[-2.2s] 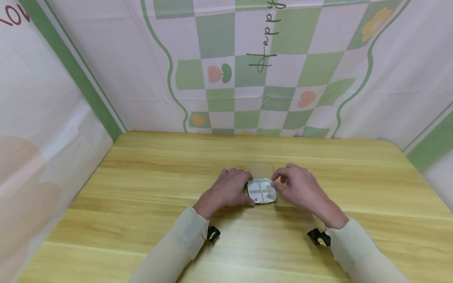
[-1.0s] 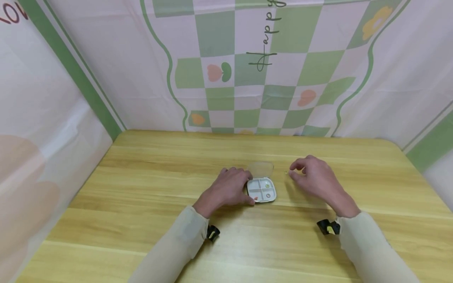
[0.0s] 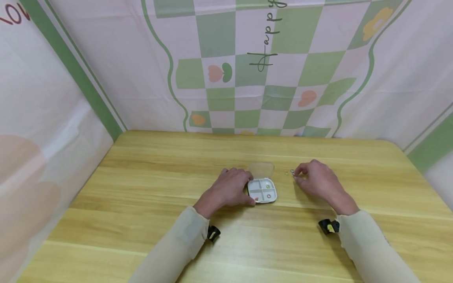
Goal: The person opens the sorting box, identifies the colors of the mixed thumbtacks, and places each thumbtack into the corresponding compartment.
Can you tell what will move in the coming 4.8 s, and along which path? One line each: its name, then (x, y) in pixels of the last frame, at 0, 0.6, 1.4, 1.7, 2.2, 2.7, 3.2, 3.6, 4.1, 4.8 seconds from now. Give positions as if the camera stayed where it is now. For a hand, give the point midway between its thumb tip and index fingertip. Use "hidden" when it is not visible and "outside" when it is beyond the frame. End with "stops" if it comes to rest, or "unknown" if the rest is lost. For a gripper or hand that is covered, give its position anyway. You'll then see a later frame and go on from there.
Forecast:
white thumbtack: (294, 175) (295, 176) (295, 179) (295, 179) (293, 179) (287, 177) (277, 178) (269, 181) (263, 184) (260, 185)
right hand: (304, 178) (304, 181) (304, 183) (304, 183) (302, 181) (297, 178) (287, 181) (281, 184) (274, 186) (271, 186)

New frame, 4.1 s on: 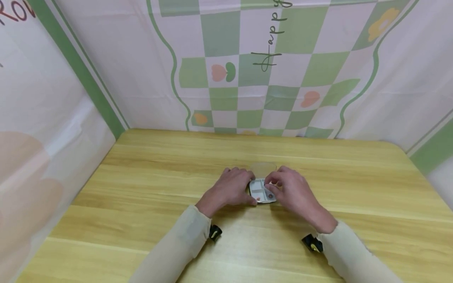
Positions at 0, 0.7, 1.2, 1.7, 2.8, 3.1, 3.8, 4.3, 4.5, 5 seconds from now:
right hand: (276, 187) (273, 186) (273, 187) (272, 188) (271, 187) (271, 186) (276, 185) (283, 181) (287, 179) (297, 173)

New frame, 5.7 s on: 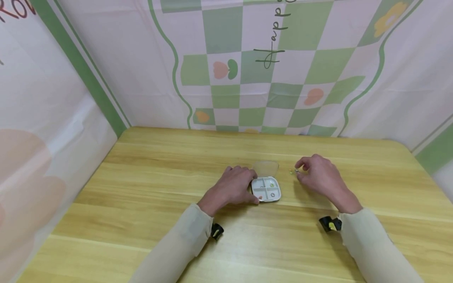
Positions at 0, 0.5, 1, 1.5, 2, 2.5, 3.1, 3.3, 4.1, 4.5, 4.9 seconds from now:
blue thumbtack: (299, 172) (299, 172) (298, 172) (298, 173) (299, 174) (299, 175) (297, 174) (295, 174) (285, 178) (279, 184) (275, 187)
right hand: (306, 172) (307, 175) (308, 175) (308, 177) (309, 178) (309, 178) (307, 177) (305, 177) (295, 181) (289, 186) (286, 190)

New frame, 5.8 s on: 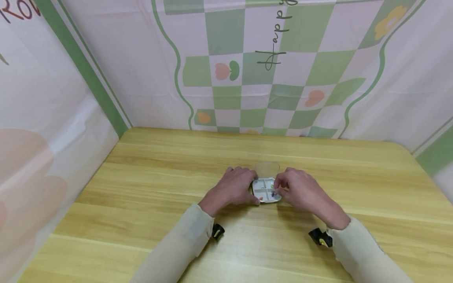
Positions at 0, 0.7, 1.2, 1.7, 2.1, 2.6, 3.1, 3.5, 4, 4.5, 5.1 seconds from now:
green thumbtack: (295, 173) (295, 173) (295, 173) (295, 173) (295, 173) (295, 173) (294, 177) (293, 180) (292, 182) (289, 182) (283, 178)
right hand: (286, 191) (292, 185) (296, 178) (300, 176) (301, 177) (301, 178) (301, 181) (302, 184) (302, 185) (300, 184) (293, 180)

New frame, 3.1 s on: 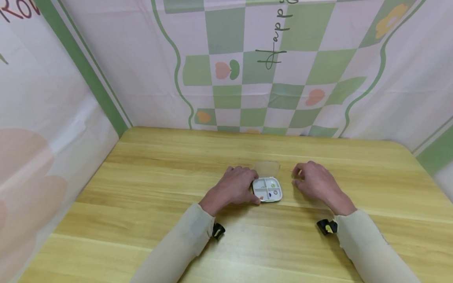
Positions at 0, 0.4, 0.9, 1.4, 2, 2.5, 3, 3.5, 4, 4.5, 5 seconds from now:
green thumbtack: (294, 176) (294, 180) (293, 181) (289, 181) (284, 178) (278, 180) (274, 183) stops
right hand: (302, 180) (303, 183) (302, 184) (300, 183) (294, 179) (288, 182) (285, 186) (285, 186) (284, 183) (287, 182) (293, 178)

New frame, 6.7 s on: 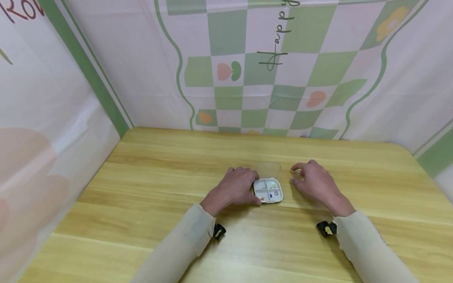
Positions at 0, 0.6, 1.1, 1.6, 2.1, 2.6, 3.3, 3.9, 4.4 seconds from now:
orange-gold thumbtack: (293, 172) (293, 177) (293, 180) (294, 182) (295, 182) (293, 181) (283, 183) (271, 189) (266, 193)
right hand: (301, 175) (303, 181) (304, 183) (304, 184) (304, 184) (302, 183) (294, 186) (282, 192) (276, 196)

